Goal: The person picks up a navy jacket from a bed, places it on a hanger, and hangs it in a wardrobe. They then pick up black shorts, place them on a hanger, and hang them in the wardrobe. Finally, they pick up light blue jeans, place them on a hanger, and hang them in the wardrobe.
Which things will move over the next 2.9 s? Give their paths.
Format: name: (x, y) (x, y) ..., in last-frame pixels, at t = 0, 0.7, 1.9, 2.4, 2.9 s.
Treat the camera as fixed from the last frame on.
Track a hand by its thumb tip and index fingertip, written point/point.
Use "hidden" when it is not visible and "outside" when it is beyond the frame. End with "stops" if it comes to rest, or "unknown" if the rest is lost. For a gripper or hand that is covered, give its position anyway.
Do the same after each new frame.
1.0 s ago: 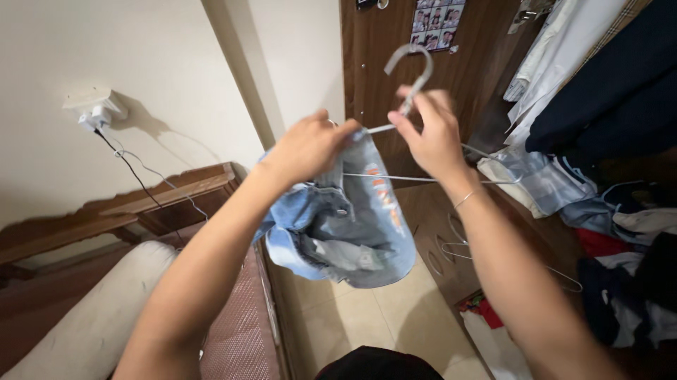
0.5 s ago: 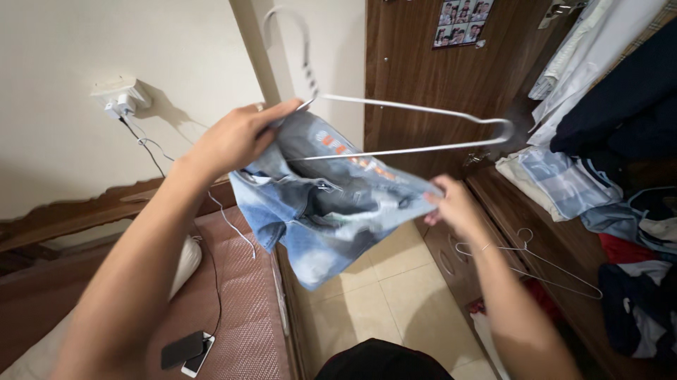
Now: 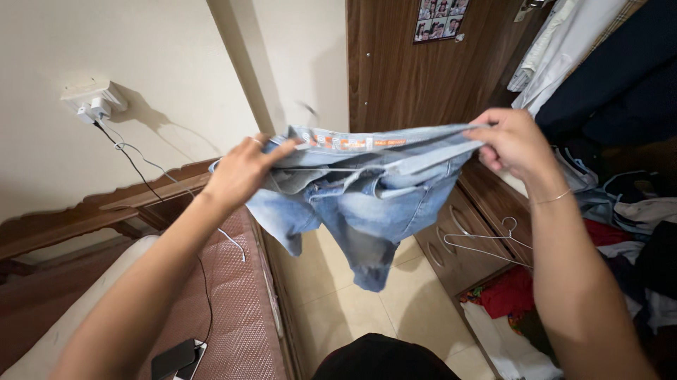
light blue jeans: (354, 190) (358, 181) (376, 187) (399, 165) (404, 179)
silver wire hanger: (341, 154) (337, 122) (371, 138) (409, 104) (426, 119)
left hand: (267, 164)/(297, 139) (277, 127)/(305, 103) (275, 142)/(280, 128) (300, 141)/(294, 121) (319, 146)/(310, 135)
right hand: (464, 132)/(467, 138) (472, 144)/(463, 131) (464, 132)/(465, 117) (509, 109)/(517, 101) (522, 133)/(527, 123)

